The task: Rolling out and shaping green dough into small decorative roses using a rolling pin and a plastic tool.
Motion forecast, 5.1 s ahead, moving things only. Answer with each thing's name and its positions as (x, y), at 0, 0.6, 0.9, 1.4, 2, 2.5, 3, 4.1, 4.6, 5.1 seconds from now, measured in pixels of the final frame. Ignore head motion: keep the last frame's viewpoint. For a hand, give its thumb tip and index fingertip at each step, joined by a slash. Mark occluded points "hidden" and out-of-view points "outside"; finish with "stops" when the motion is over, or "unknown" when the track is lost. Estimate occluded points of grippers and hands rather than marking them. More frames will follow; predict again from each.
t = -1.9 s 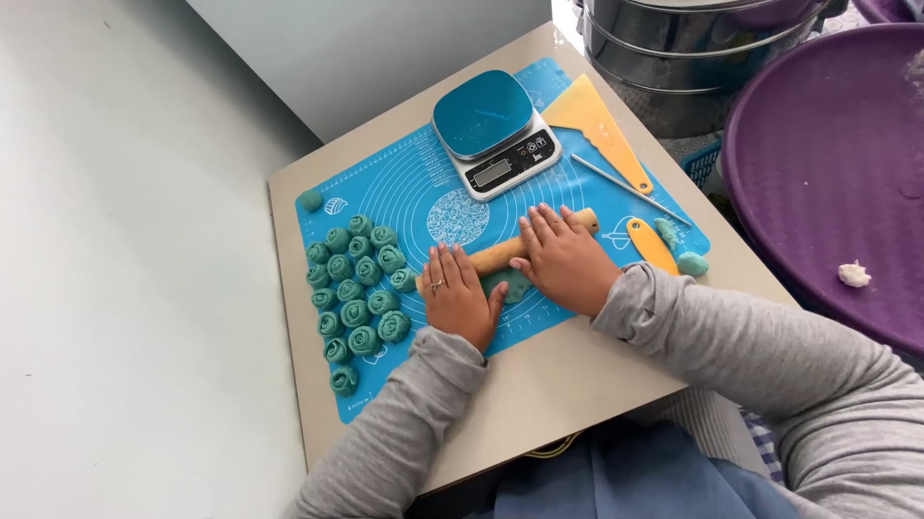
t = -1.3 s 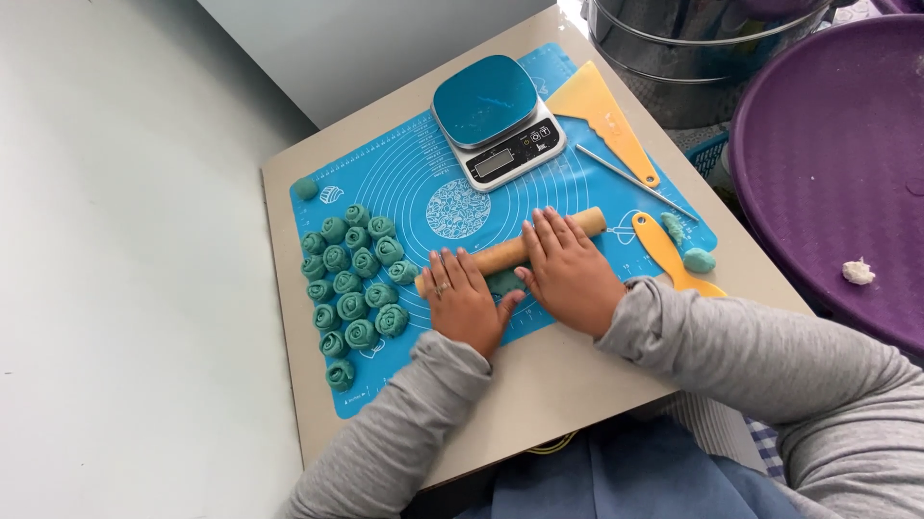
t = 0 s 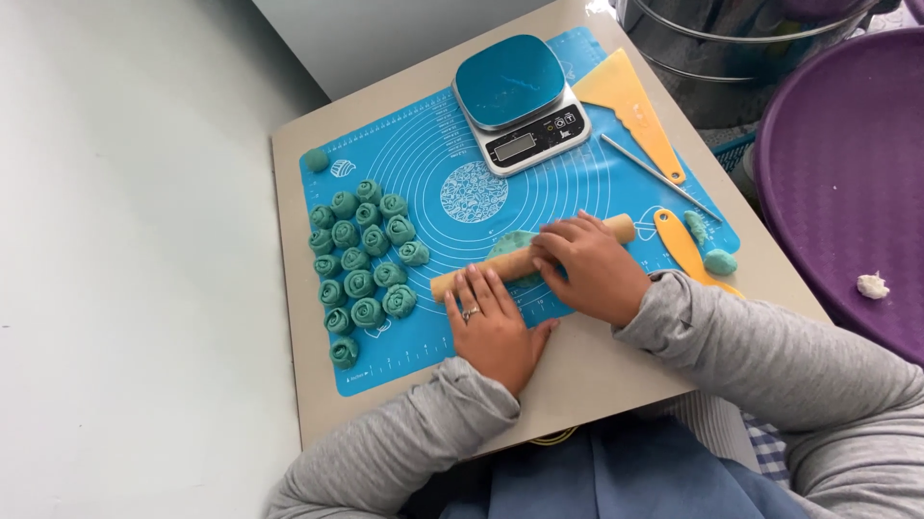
wooden rolling pin: (531, 258) (530, 258) (526, 243) (530, 256) (529, 253) (525, 238) (527, 247) (528, 252) (525, 242) (528, 261)
left hand: (560, 320)/(489, 271) (565, 323)/(492, 269) (546, 294)/(482, 242) (567, 321)/(492, 271) (555, 305)/(486, 261) (531, 275)/(477, 232) (540, 287)/(482, 247) (538, 286)/(487, 259) (524, 269)/(478, 236) (531, 289)/(484, 264)
right hand: (537, 263)/(534, 245) (545, 252)/(550, 252) (528, 260)/(537, 224) (529, 258)/(540, 246) (537, 249)/(537, 239) (526, 243)/(529, 212) (528, 254)/(527, 226) (529, 251)/(527, 238) (522, 248)/(520, 220) (548, 264)/(559, 256)

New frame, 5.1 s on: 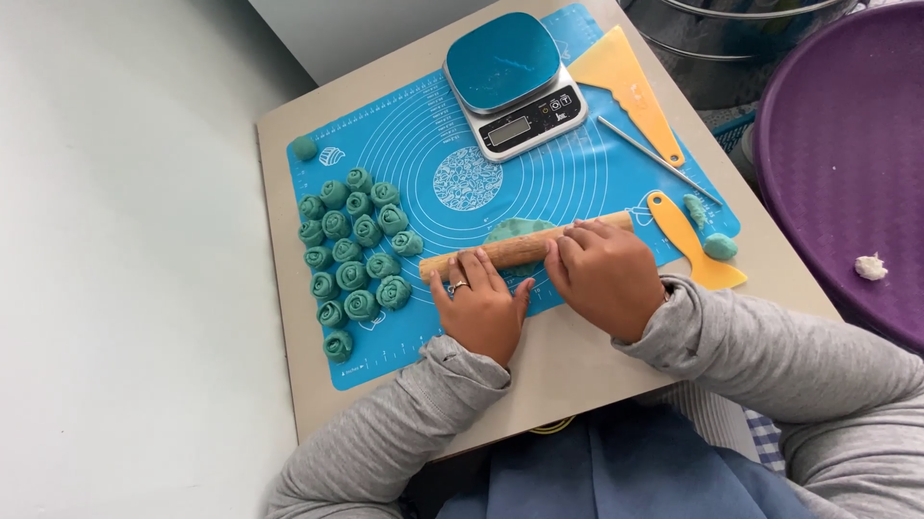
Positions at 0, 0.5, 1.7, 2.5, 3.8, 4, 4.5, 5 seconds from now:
wooden rolling pin: (525, 248) (521, 229) (520, 234) (522, 245) (517, 263) (519, 241) (513, 255) (518, 244)
left hand: (529, 277)/(480, 252) (525, 267)/(474, 231) (539, 286)/(473, 242) (549, 304)/(481, 259) (530, 334)/(485, 288) (514, 301)/(472, 245) (535, 307)/(475, 261) (535, 308)/(467, 255)
right hand: (547, 251)/(557, 242) (530, 234)/(541, 204) (535, 233)/(540, 207) (547, 233)/(551, 223) (566, 258)/(569, 249) (548, 240)/(543, 216) (553, 238)/(557, 232) (552, 227)/(556, 219)

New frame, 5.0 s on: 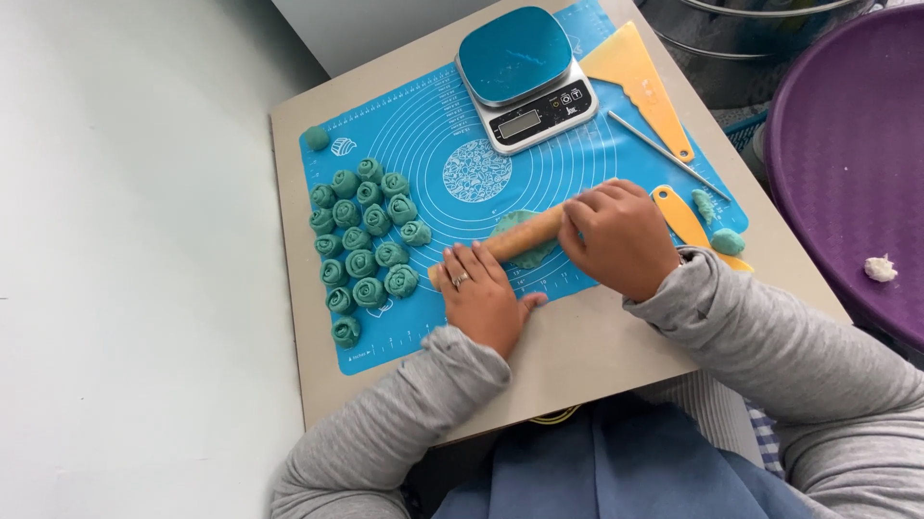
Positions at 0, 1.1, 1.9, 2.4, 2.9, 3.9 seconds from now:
wooden rolling pin: (525, 235) (526, 234) (530, 233) (546, 238) (540, 226) (503, 268)
left hand: (541, 299)/(476, 246) (543, 305)/(477, 244) (539, 289)/(475, 232) (542, 285)/(497, 245) (525, 260)/(483, 228) (506, 323)/(449, 290)
right hand: (560, 218)/(564, 211) (546, 233)/(552, 204) (548, 235)/(558, 206) (565, 243)/(585, 220) (552, 250)/(571, 200) (533, 317)/(546, 258)

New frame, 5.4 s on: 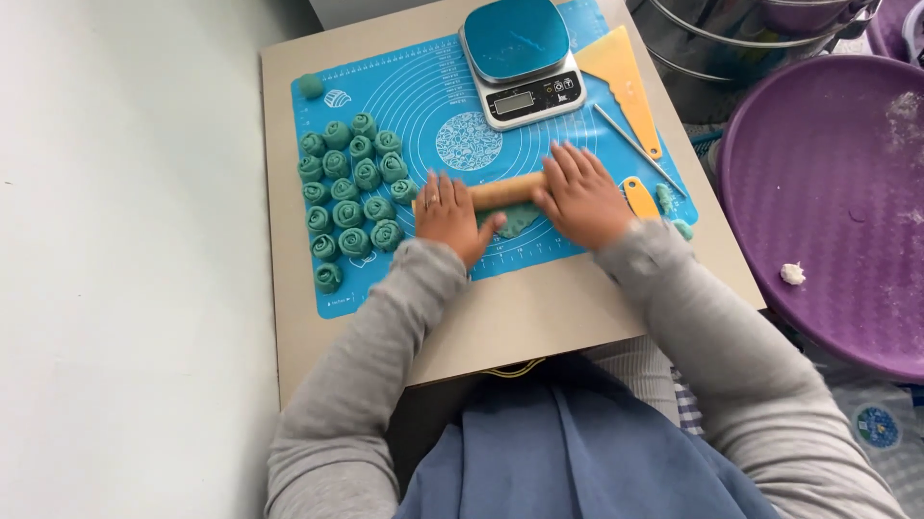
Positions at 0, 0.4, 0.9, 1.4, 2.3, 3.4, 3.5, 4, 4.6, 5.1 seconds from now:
wooden rolling pin: (508, 192) (514, 219) (515, 214) (507, 206) (499, 191) (513, 194) (510, 191) (511, 205) (517, 216) (514, 213)
left hand: (505, 222)/(456, 184) (516, 276)/(462, 219) (499, 252)/(462, 211) (498, 233)/(453, 196) (491, 214)/(443, 172) (526, 253)/(472, 196) (519, 245)/(470, 190) (516, 242)/(472, 201) (508, 242)/(476, 214) (497, 239)/(472, 214)
right hand: (533, 195)/(545, 160) (553, 259)/(563, 207) (545, 244)/(558, 195) (533, 215)/(550, 168) (523, 188)/(533, 140) (521, 208)/(535, 163) (523, 206)/(534, 162) (534, 194)/(537, 184) (545, 211)/(555, 214) (542, 206)/(563, 214)

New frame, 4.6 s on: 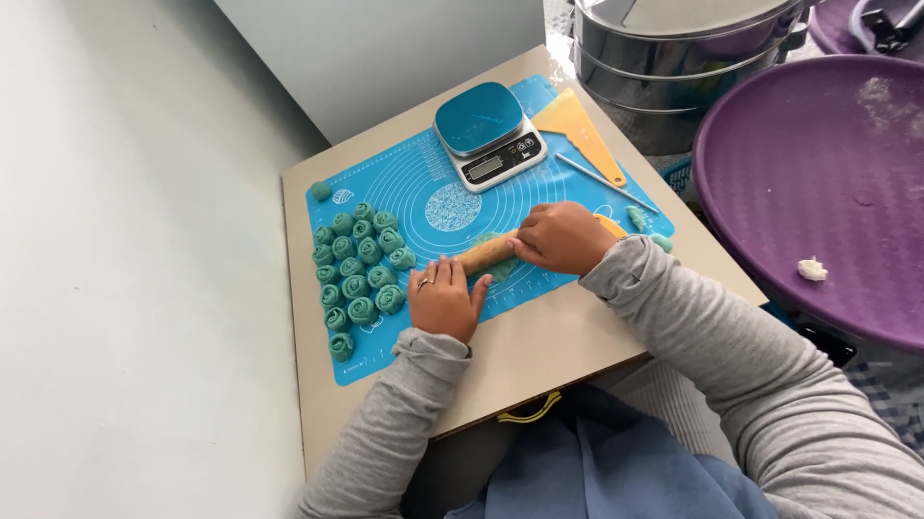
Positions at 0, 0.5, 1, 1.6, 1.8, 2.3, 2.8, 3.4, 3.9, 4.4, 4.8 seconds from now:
left hand: (489, 277)/(457, 259) (481, 278)/(457, 261) (480, 272)/(450, 248) (474, 268)/(442, 243) (477, 274)/(448, 268) (474, 267)/(439, 245) (485, 276)/(447, 258) (488, 278)/(447, 264) (483, 273)/(451, 259) (483, 274)/(449, 240) (487, 282)/(458, 263)
right hand: (510, 242)/(525, 245) (507, 238)/(532, 244) (512, 232)/(516, 219) (509, 237)/(511, 209) (517, 228)/(529, 235) (514, 233)/(514, 212) (516, 228)/(531, 235) (514, 224)/(533, 235) (515, 227)/(533, 233) (516, 236)/(518, 207) (525, 231)/(542, 237)

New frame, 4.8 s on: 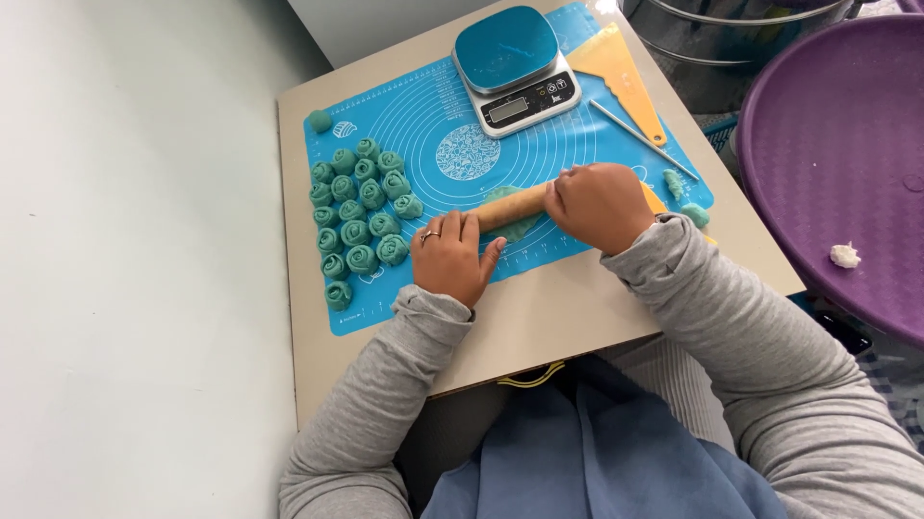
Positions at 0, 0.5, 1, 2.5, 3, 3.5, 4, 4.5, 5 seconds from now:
left hand: (502, 243)/(471, 219) (495, 236)/(465, 193) (496, 231)/(474, 210) (490, 228)/(468, 199) (490, 228)/(467, 199) (490, 230)/(464, 196) (499, 238)/(475, 215) (491, 236)/(474, 214) (489, 234)/(469, 196)
right hand: (551, 190)/(569, 198) (542, 183)/(543, 162) (542, 186)/(555, 192) (536, 192)/(536, 179) (532, 193)/(536, 175) (534, 196)/(539, 170) (542, 195)/(554, 196) (547, 188)/(554, 189) (533, 188)/(537, 169)

